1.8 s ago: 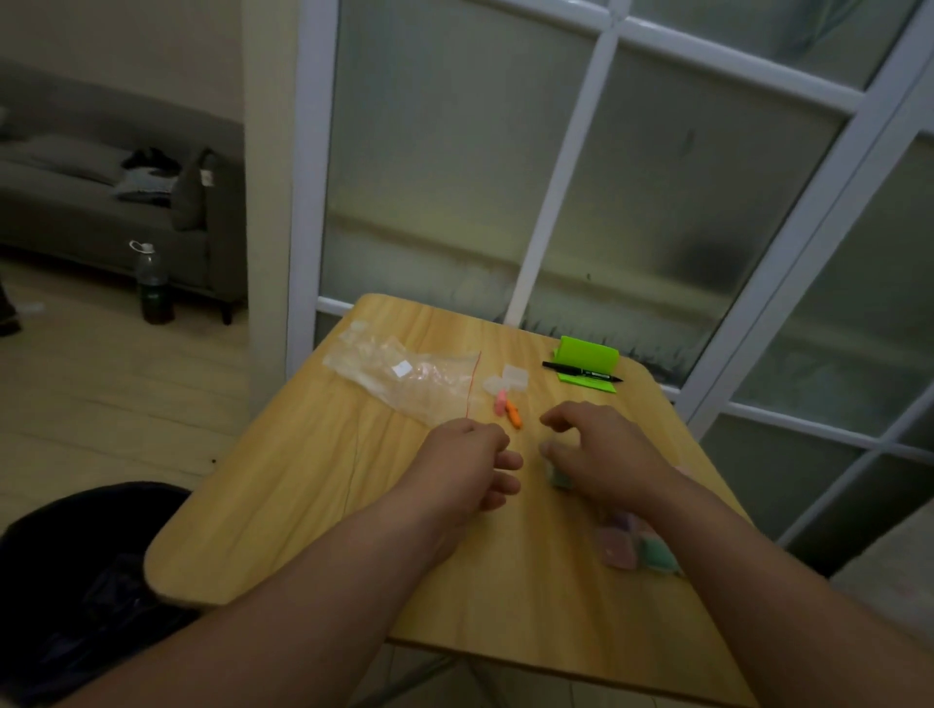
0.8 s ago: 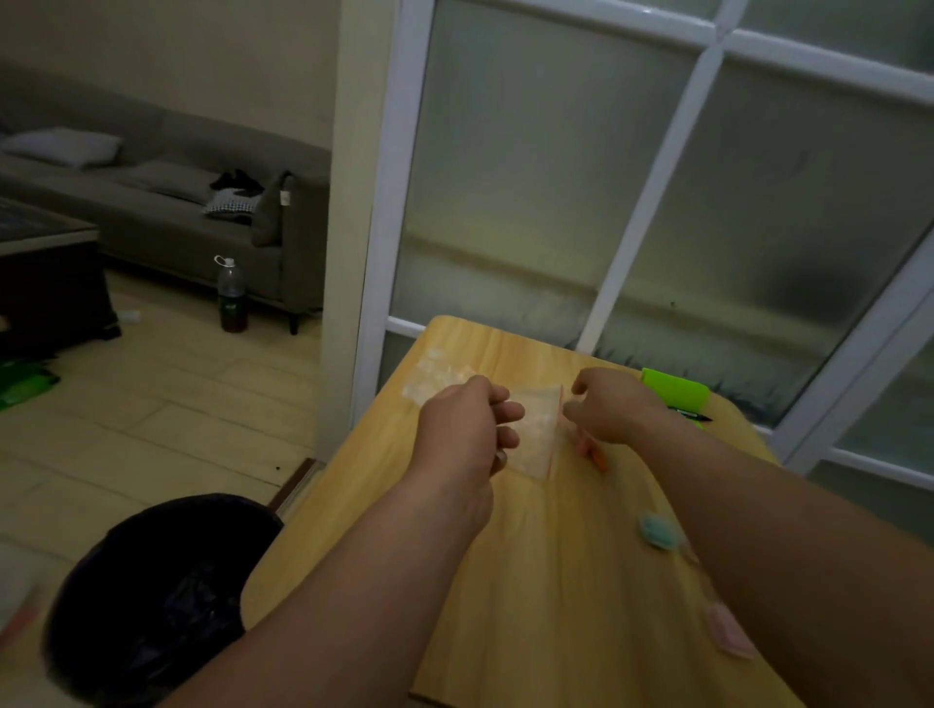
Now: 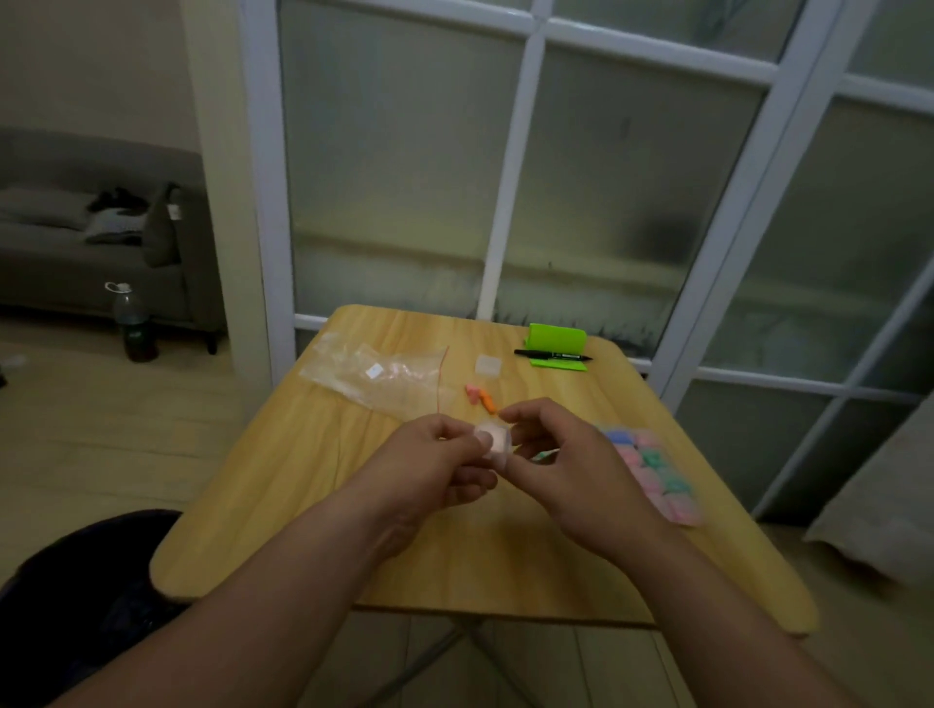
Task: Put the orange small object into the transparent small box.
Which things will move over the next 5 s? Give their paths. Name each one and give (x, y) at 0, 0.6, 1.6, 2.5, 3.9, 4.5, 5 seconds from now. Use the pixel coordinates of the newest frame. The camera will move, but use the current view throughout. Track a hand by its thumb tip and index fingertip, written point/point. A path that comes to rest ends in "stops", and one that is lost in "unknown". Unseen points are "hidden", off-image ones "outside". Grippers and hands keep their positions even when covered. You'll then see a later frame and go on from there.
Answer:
small transparent box: (493, 439) (508, 451) (513, 450) (501, 444) (460, 447) (469, 446) (470, 447)
orange earplug: (490, 406) (490, 406) (490, 406) (490, 406) (499, 398) (467, 463) (467, 467)
left hand: (488, 438)/(487, 443) (515, 444)/(508, 436) (517, 447)/(525, 432) (483, 441)/(488, 421) (443, 400)/(476, 426) (470, 401)/(493, 430) (470, 398)/(494, 428)
right hand: (491, 455)/(501, 417) (507, 455)/(506, 419) (520, 434)/(517, 438) (524, 422)/(511, 417) (498, 402)/(500, 394) (474, 463)/(464, 458) (470, 459)/(463, 450)

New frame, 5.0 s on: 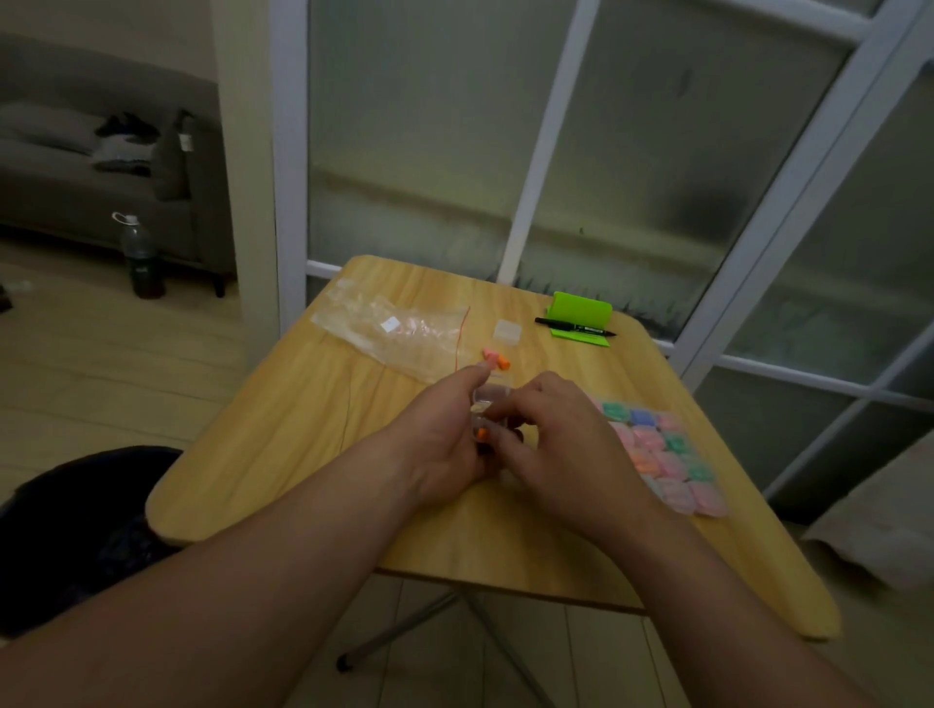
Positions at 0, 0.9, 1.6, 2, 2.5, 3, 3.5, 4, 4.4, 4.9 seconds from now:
small transparent box: (486, 413) (457, 385) (490, 410) (493, 415) (501, 423) (487, 419) (509, 431) (527, 430) (540, 430) (566, 444)
orange earplug: (482, 434) (454, 398) (489, 422) (493, 432) (501, 437) (487, 428) hidden hidden hidden (566, 448)
orange earplug: (504, 363) hidden (541, 377) (497, 413) (501, 424) (487, 421) hidden hidden hidden (569, 443)
left hand: (493, 362)/(514, 396) (448, 335)/(484, 360) (484, 357)/(517, 390) (493, 369)/(523, 398) (497, 374)/(532, 402) (481, 350)/(519, 398) (521, 419)/(543, 416) (500, 442)/(516, 442) (539, 431)/(548, 440) (501, 396)/(504, 406)
right hand: (489, 426)/(481, 416) (493, 361)/(493, 355) (543, 384)/(543, 370) (506, 416)/(504, 409) (531, 394)/(522, 387) (502, 414)/(496, 410) (504, 436)/(515, 378) (483, 452)/(481, 409) (530, 435)/(525, 404) (556, 442)/(555, 419)

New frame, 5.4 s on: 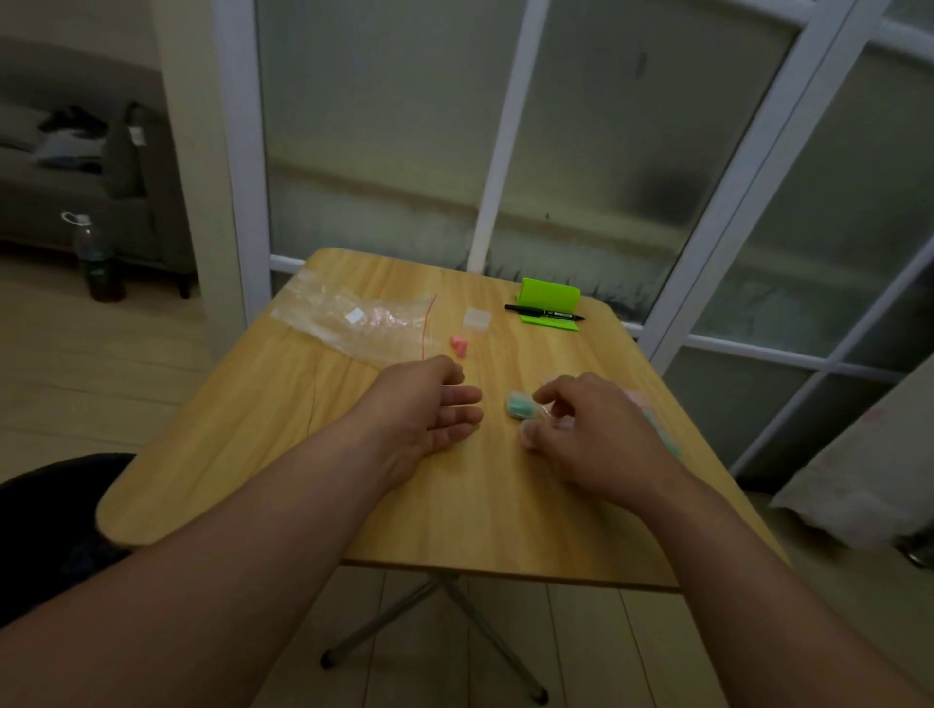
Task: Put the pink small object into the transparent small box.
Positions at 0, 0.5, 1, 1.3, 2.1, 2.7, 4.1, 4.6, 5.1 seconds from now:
small transparent box: (477, 318) (477, 318) (477, 318) (479, 338) (488, 423) (468, 427) (426, 396) (442, 405) (434, 391)
pink earplug: (461, 350) (461, 350) (461, 350) (461, 350) (461, 350) (461, 350) (457, 345) (448, 374) (424, 383)
left hand: (461, 373)/(468, 382) (433, 337)/(451, 340) (413, 302)/(429, 306) (418, 308)/(431, 313) (493, 381)/(522, 396) (438, 364)/(468, 384) (410, 347)/(434, 379) (428, 351)/(464, 379) (426, 340)/(461, 365)
right hand: (527, 419)/(533, 391) (515, 355)/(517, 345) (457, 301)/(491, 295) (469, 311)/(488, 314) (503, 386)/(497, 410) (488, 391)/(467, 406) (455, 338)/(467, 343) (454, 369)/(461, 369) (444, 382)/(444, 379)

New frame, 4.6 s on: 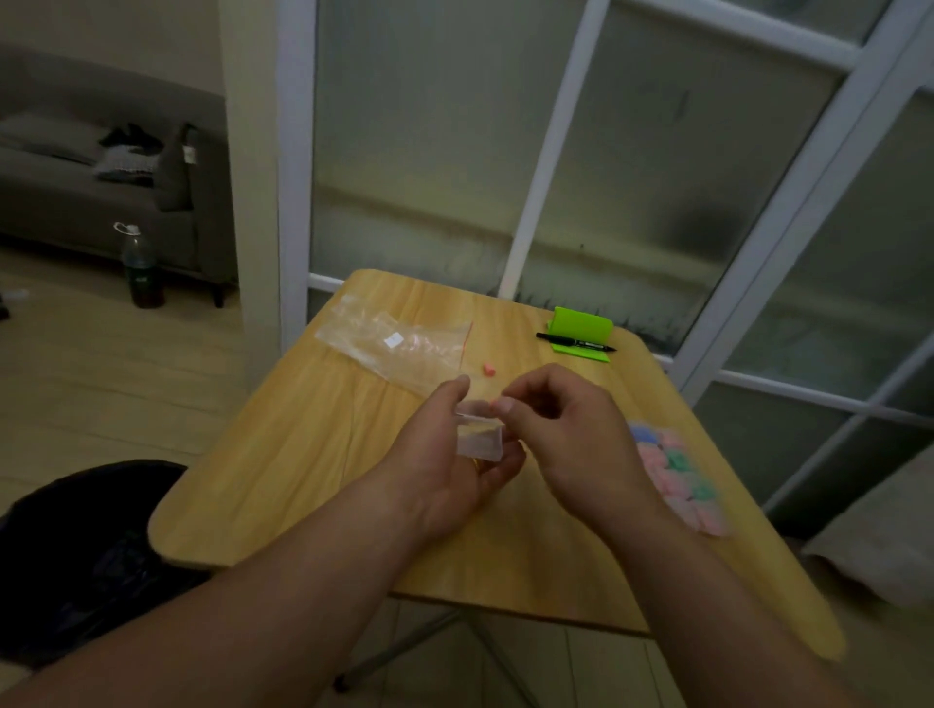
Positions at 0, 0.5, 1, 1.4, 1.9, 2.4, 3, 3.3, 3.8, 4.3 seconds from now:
small transparent box: (479, 435) (473, 421) (445, 405) (441, 392) (454, 401) (502, 436) (510, 442) (497, 431) (533, 438) (548, 429)
pink earplug: (493, 409) (468, 415) (444, 422) (441, 408) (451, 414) (505, 452) (514, 457) (499, 441) hidden hidden
pink earplug: (489, 369) (489, 369) (489, 369) (504, 364) (526, 357) (508, 431) (510, 446) (498, 433) hidden hidden
left hand: (471, 383)/(503, 411) (470, 372)/(504, 399) (422, 337)/(462, 383) (416, 329)/(461, 371) (435, 332)/(472, 378) (508, 370)/(548, 412) (497, 371)/(543, 425) (484, 360)/(546, 414) (538, 409)/(564, 460) (545, 415)/(557, 460)
right hand: (499, 403)/(505, 404) (488, 415)/(487, 412) (539, 379)/(536, 386) (483, 364)/(506, 373) (523, 354)/(534, 359) (510, 430)/(514, 428) (552, 391)/(527, 383) (503, 447)/(506, 431) (552, 414)/(543, 455) (559, 428)/(544, 463)

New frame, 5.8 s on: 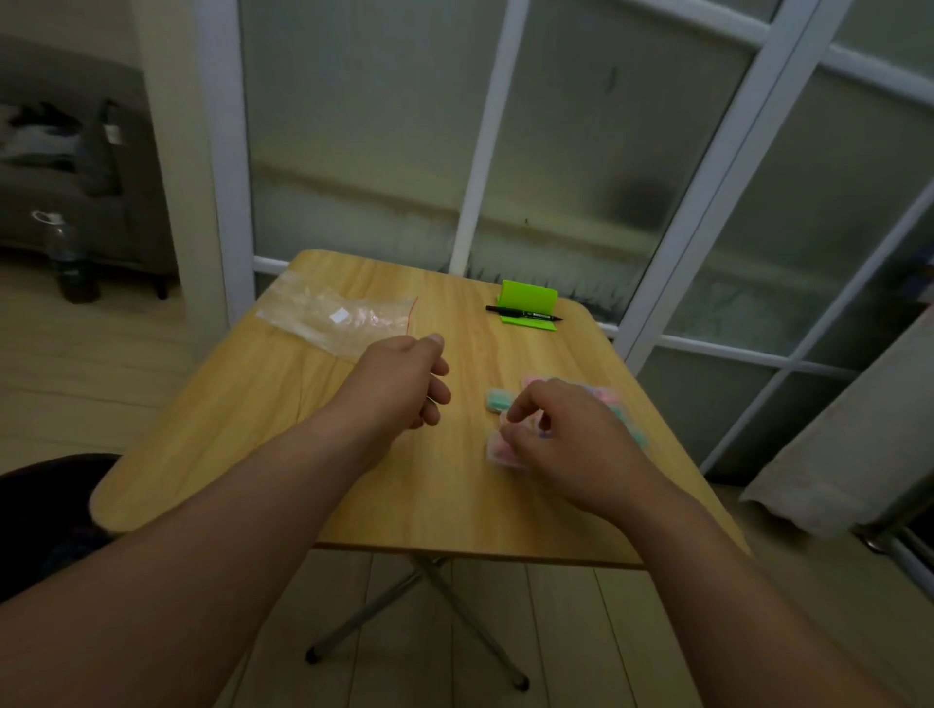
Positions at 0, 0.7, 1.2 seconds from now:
clear plastic zip bag: (340, 318) (366, 322) outside
left hand: (435, 336)/(447, 370) (219, 269)/(245, 276) outside
right hand: (503, 422)/(508, 417) (405, 316)/(413, 340) outside/(24, 362)

